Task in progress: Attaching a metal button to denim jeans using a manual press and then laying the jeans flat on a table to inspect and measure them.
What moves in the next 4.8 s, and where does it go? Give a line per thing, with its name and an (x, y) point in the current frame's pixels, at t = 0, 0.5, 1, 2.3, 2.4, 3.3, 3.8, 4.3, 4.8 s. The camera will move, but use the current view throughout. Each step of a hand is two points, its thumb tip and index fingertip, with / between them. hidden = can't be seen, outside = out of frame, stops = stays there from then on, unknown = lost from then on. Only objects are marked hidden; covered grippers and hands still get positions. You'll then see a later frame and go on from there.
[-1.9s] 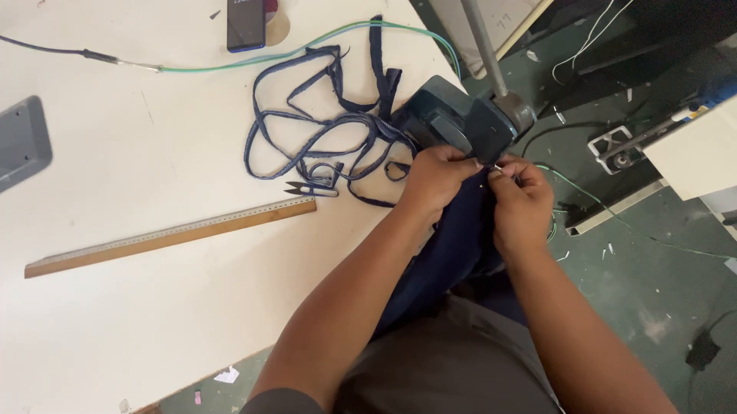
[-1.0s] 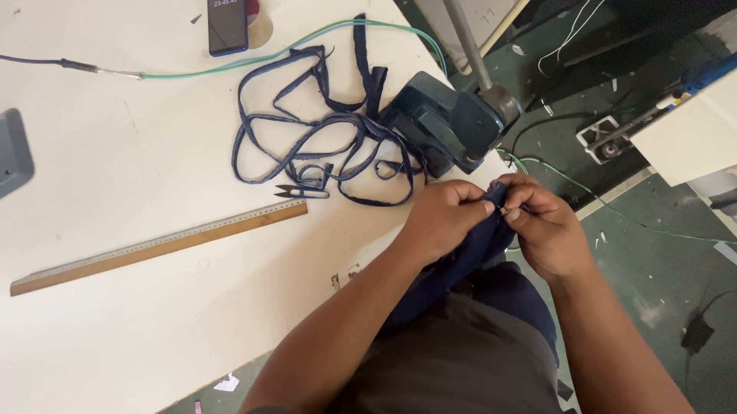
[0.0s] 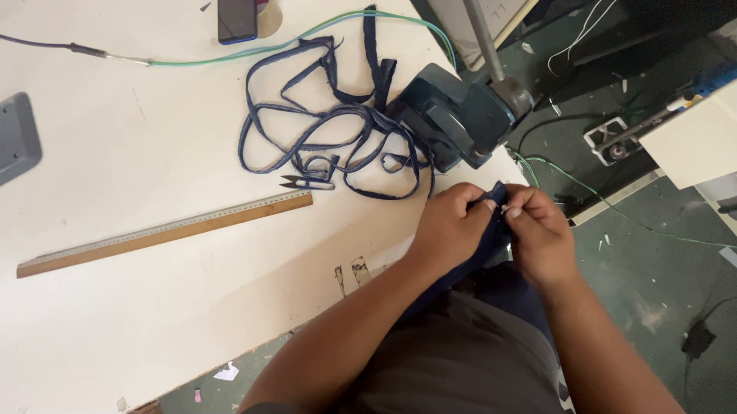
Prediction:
dark blue denim jeans: (479, 253) (458, 242) (454, 243) (447, 251) (447, 251) (451, 254) (451, 253) (445, 255) (444, 255)
round metal button: (504, 208) (500, 173) (488, 162) hidden hidden hidden hidden hidden hidden
left hand: (485, 198)/(487, 201) (472, 178)/(471, 179) (462, 185)/(462, 186) (473, 184)/(475, 183) (476, 185)/(476, 184) (474, 187)/(470, 189) (473, 188)/(472, 182) (470, 188)/(465, 188) (471, 186)/(466, 185)
right hand: (510, 212)/(515, 213) (504, 176)/(508, 176) (495, 154)/(500, 153) (502, 162)/(503, 149) (504, 161)/(503, 148) (486, 154)/(490, 150) (509, 160)/(509, 152) (492, 159)/(499, 153) (503, 175)/(501, 149)

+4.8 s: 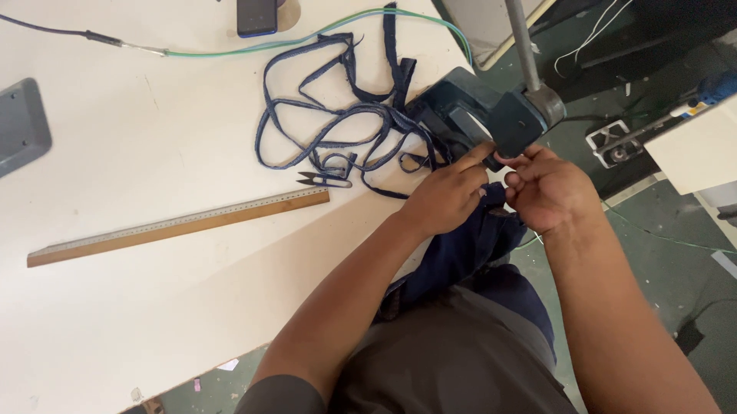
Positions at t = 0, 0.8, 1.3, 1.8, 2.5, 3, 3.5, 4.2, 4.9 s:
dark blue denim jeans: (461, 253) (465, 254) (467, 254) (467, 244) (474, 216) (491, 197) (486, 198) (498, 187) (503, 190)
left hand: (490, 188)/(485, 186) (493, 190)/(490, 188) (486, 192)/(485, 198) (490, 178)/(487, 184) (480, 166)/(457, 171) (489, 165)/(467, 161) (485, 163)/(472, 162) (488, 150)/(482, 149) (499, 167)/(506, 165)
right hand: (518, 177)/(517, 151) (501, 199)/(502, 190) (504, 197)/(500, 207) (518, 191)/(526, 187) (526, 222)/(521, 162) (575, 126)/(573, 112) (542, 144)/(532, 122) (548, 88)/(567, 82) (562, 57)/(566, 61)

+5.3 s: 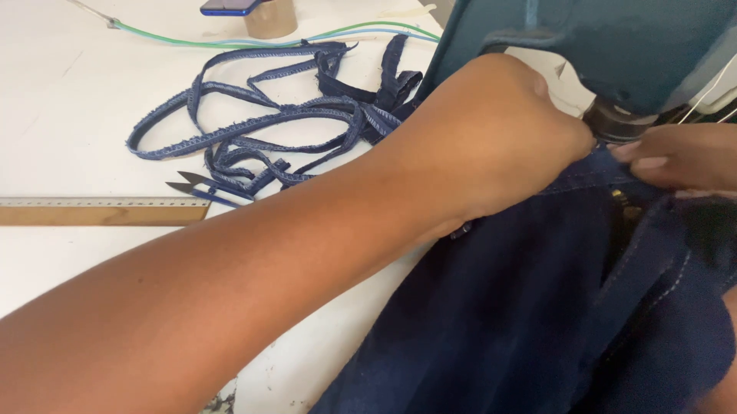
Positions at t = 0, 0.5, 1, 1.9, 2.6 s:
dark blue denim jeans: (547, 299) (528, 300) (518, 305) (557, 275) (575, 229)
left hand: (555, 151)/(522, 141) (557, 137)/(564, 140) (569, 157)/(494, 183) (564, 160)/(538, 166) (578, 196)/(515, 183)
right hand: (630, 167)/(627, 194) (591, 165)/(589, 186) (581, 160)/(590, 165) (603, 203)/(586, 168) (563, 184)/(569, 162)

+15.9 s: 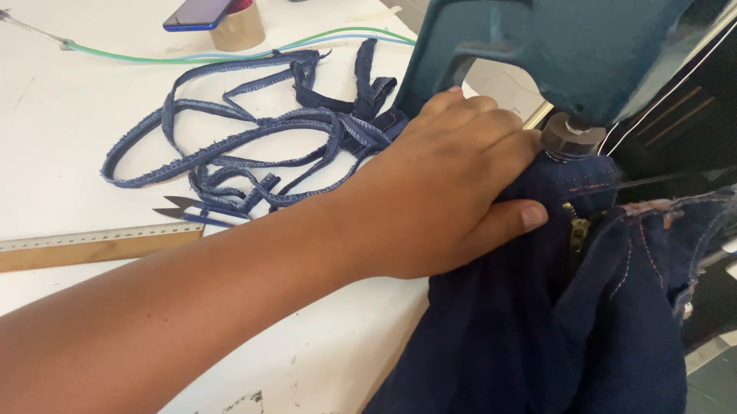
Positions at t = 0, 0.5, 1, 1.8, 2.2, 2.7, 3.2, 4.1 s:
dark blue denim jeans: (558, 305) (557, 312) (535, 331) (543, 370) (506, 392) outside hidden hidden
round metal button: hidden (565, 152) (552, 141) (601, 195) (547, 216) outside hidden hidden
left hand: (540, 217)/(530, 161) (543, 218)/(538, 157) (533, 202)/(534, 145) (546, 262)/(509, 230) (518, 237)/(515, 268) outside unknown

